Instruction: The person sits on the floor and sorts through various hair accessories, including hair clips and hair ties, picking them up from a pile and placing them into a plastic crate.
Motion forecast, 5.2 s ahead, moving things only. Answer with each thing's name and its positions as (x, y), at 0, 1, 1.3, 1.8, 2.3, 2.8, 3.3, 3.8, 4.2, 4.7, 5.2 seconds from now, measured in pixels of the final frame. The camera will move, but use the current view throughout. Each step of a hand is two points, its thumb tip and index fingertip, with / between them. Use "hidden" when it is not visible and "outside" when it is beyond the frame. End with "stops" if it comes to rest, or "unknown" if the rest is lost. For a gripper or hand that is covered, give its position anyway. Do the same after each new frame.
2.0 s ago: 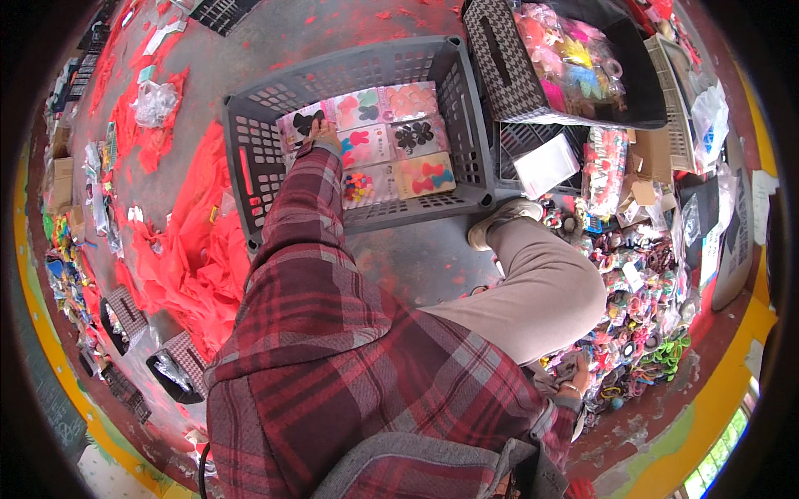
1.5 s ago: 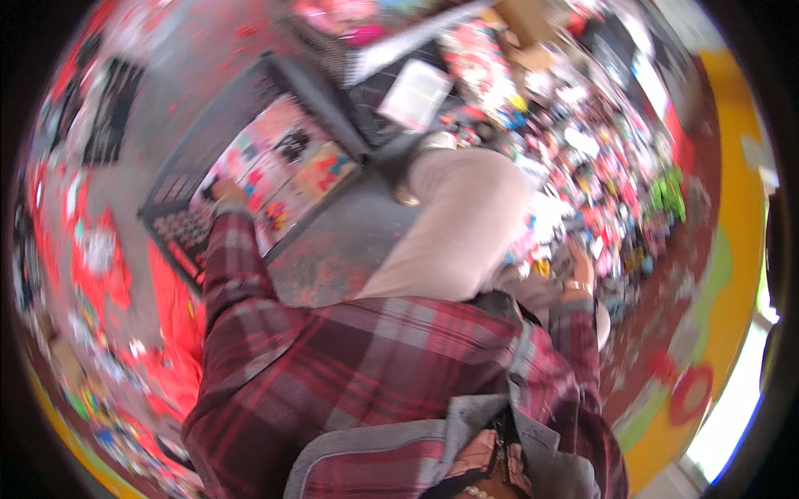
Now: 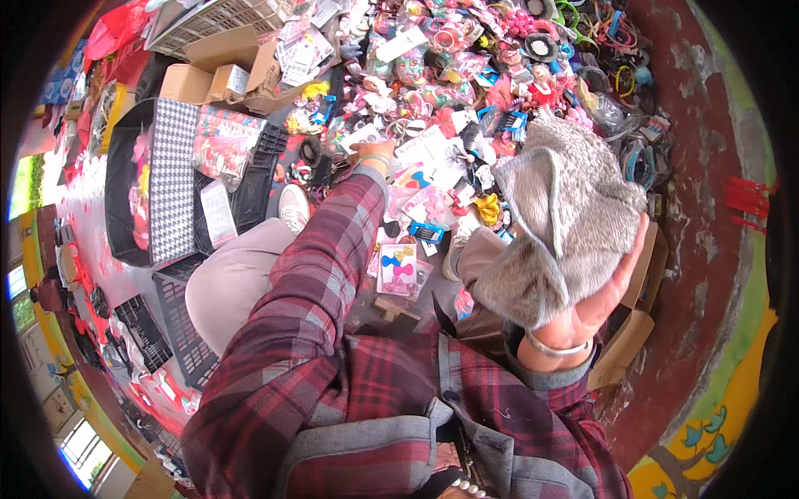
gray cleaning cloth: (559, 218) (494, 189) (342, 201) (275, 167) (290, 221) (312, 192) (326, 196) (353, 177) (374, 155) (352, 184) (376, 172)
packet of glittery bunny hair clips: hidden (324, 178) (304, 192) (277, 116) (284, 136) (339, 266) (346, 255) (339, 246) (332, 241) (326, 258) (328, 240)
left hand: (390, 143)/(347, 150) (282, 170)/(312, 137) (240, 184)/(287, 146) (219, 161)/(287, 123) (241, 132)/(276, 112) (344, 220)/(365, 199) (365, 231)/(375, 219) (362, 226)/(378, 215) (336, 220)/(356, 194) (320, 200)/(342, 183) (300, 180)/(322, 164)
right hand: (640, 223)/(613, 174) (590, 180)/(539, 128) (352, 216)/(336, 121) (280, 223)/(257, 165) (312, 222)/(301, 196) (299, 223)/(308, 165) (292, 213)/(353, 196) (349, 138)/(369, 145) (394, 108)/(378, 123) (317, 173)/(356, 157) (330, 163)/(387, 155)

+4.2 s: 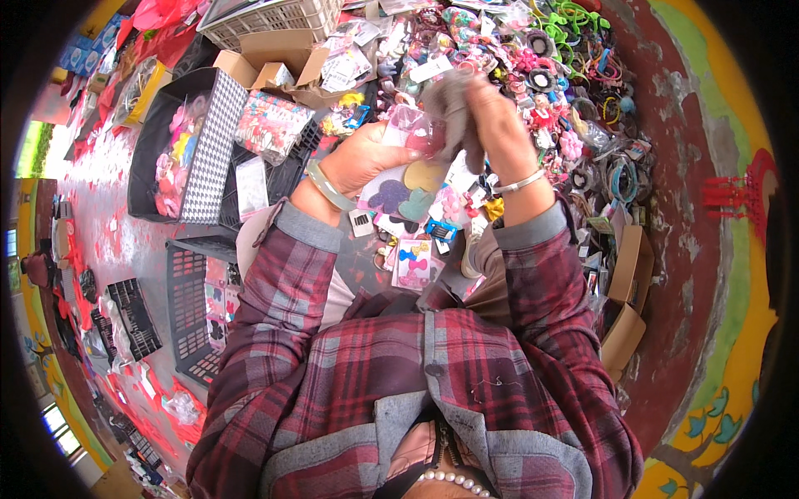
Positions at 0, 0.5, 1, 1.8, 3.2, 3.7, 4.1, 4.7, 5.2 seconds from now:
gray cleaning cloth: (452, 112) (432, 131) (450, 125) (452, 127) (383, 119) (451, 115) (464, 95) (382, 114) (418, 111)
packet of glittery bunny hair clips: (407, 175) (406, 181) (409, 169) (415, 177) (358, 93) (335, 88) (354, 96) (360, 85) (365, 108)
left hand: (417, 155)/(430, 143) (416, 132)/(427, 128) (400, 120)/(414, 114) (405, 124)/(420, 126) (310, 84)/(346, 65) (265, 79)/(301, 52) (290, 79)/(333, 57) (356, 94)/(384, 83) (347, 93)/(383, 78)
right hand: (475, 81)/(452, 97) (416, 114)/(433, 118) (426, 110)/(455, 118) (432, 106)/(452, 111) (384, 160)/(369, 125) (489, 85)/(466, 80) (520, 73)/(478, 49) (380, 140)/(377, 95) (423, 97)/(424, 79)

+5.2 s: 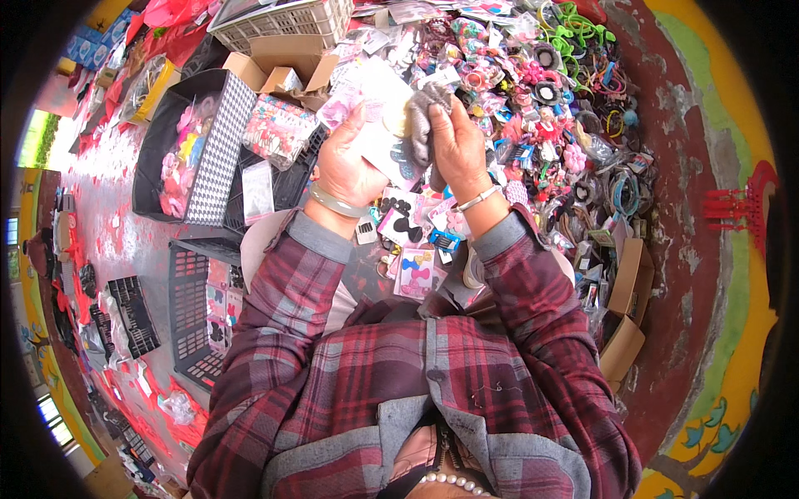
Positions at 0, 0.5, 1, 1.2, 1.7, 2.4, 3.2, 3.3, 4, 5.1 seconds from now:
gray cleaning cloth: (428, 122) (448, 136) (463, 122) (426, 129) (443, 135) (419, 109) (413, 111) (408, 113) (386, 186) (440, 140)
packet of glittery bunny hair clips: (377, 117) (357, 102) (413, 78) (386, 102) (349, 103) (416, 165) (408, 158) (405, 154) (360, 102) (410, 151)
left hand: (360, 102)/(395, 89) (320, 93)/(353, 72) (374, 106)/(397, 113) (354, 93)/(390, 90) (328, 93)/(355, 76) (385, 113)/(423, 103) (373, 108)/(416, 101) (365, 105)/(413, 98) (332, 95)/(358, 83) (404, 117)/(413, 107)
right hand: (434, 108)/(434, 91) (474, 102)/(443, 95) (465, 104)/(472, 85) (433, 133)/(423, 112) (449, 136)/(440, 101) (406, 137)/(417, 88) (405, 135)/(408, 94) (399, 142)/(402, 99) (387, 190)/(372, 166) (436, 124)/(437, 97)

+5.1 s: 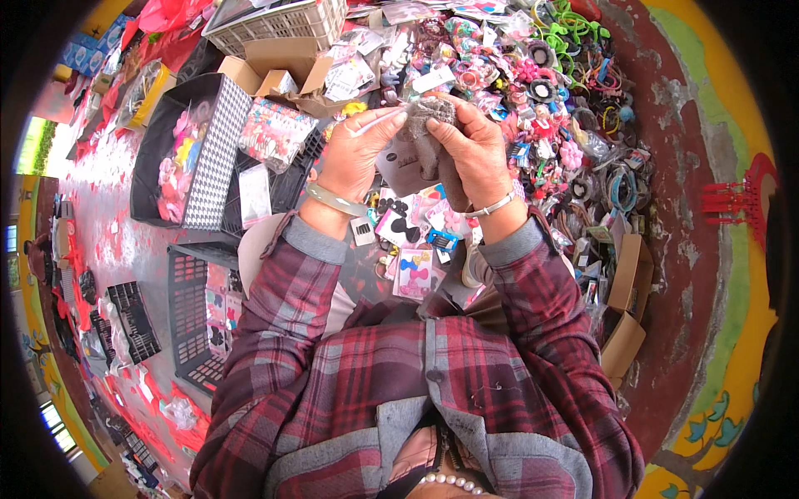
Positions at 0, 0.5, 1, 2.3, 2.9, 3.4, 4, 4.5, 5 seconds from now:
gray cleaning cloth: (434, 140) (433, 143) (434, 146) (411, 145) (402, 166) (444, 109) (475, 135) (415, 126) (394, 128)
packet of glittery bunny hair clips: (404, 152) (394, 133) (371, 122) (361, 113) (355, 105) (384, 103) (357, 112) (404, 156) (410, 118)
left hand: (398, 118)/(407, 107) (362, 101)/(376, 97) (325, 92)/(344, 85) (312, 98)/(335, 85) (296, 94)/(315, 81) (303, 88)/(364, 86) (329, 102)/(343, 87) (380, 117)/(416, 99) (355, 110)/(415, 110)
right hand: (430, 124)/(430, 97) (428, 135)/(424, 102) (430, 137)/(423, 108) (417, 124)/(409, 110) (400, 150)/(397, 134) (444, 126)/(438, 105) (500, 96)/(486, 80) (419, 124)/(422, 89) (398, 148)/(385, 120)

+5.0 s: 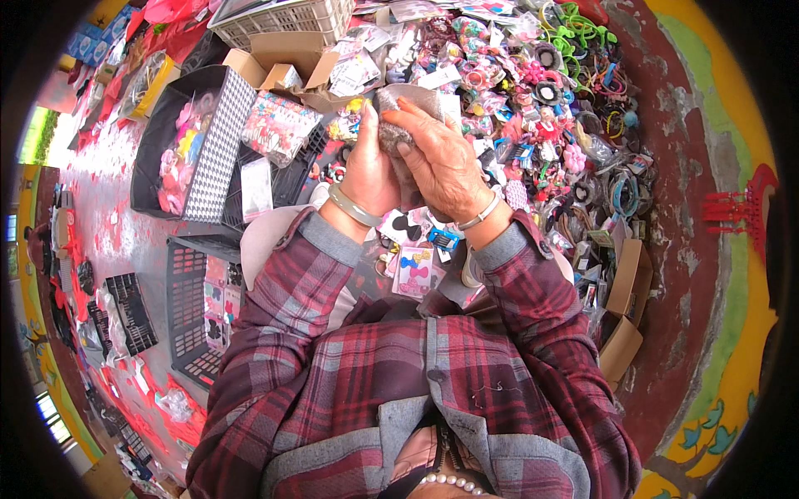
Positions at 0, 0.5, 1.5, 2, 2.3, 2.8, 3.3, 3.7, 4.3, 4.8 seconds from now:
gray cleaning cloth: (402, 125) (492, 136) (374, 137) (491, 128) (416, 108) (466, 148) (475, 186) (478, 192) (478, 184) (471, 182)
packet of glittery bunny hair clips: (418, 115) (412, 127) (381, 99) (382, 109) (392, 115) (374, 111) (411, 127) (418, 125) (416, 125) (412, 129)
left hand: (363, 105)/(423, 108) (376, 98)/(404, 86) (335, 92)/(373, 83) (360, 98)/(383, 76) (388, 114)/(409, 96) (346, 101)/(377, 79) (389, 120)/(410, 103) (410, 134)/(418, 122) (403, 130)/(415, 119) (374, 124)/(384, 117)
right hand: (405, 145)/(393, 117) (533, 97)/(506, 72) (377, 178)/(356, 151) (526, 101)/(510, 73) (419, 139)/(410, 105) (471, 122)/(459, 112) (440, 140)/(434, 146) (442, 135)/(447, 149) (451, 130)/(453, 142) (450, 133)/(448, 143)

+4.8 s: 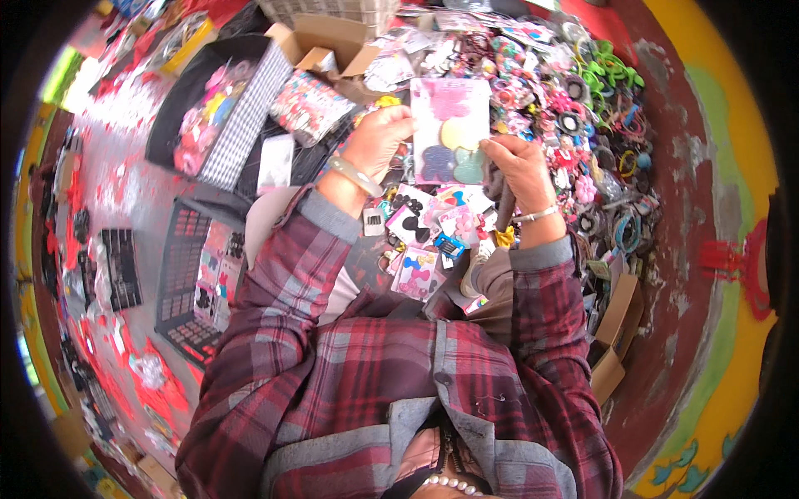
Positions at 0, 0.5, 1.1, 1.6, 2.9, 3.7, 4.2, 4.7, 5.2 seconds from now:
gray cleaning cloth: (498, 190) (489, 217) (492, 222) (491, 230) (494, 239) (477, 236) (489, 209) (539, 174) (595, 200)
packet of glittery bunny hair clips: (449, 131) (237, 126) (188, 317) (216, 315) (235, 313) (233, 312) hidden hidden hidden
left hand: (418, 118)/(427, 114) (200, 160)/(207, 152) (185, 332)/(184, 328) (223, 320)/(214, 312) (236, 325)/(237, 326) (248, 326)/(246, 328) (210, 255)/(212, 250) (406, 139)/(404, 136) (436, 218)/(430, 206)
right hand: (487, 141)/(483, 150) (490, 170)/(482, 180) (480, 183)/(479, 194) (477, 196)/(481, 206) (473, 209)/(479, 214) (475, 214)/(472, 213) (500, 183)/(492, 177) (577, 153)/(570, 140) (637, 198)/(628, 173)

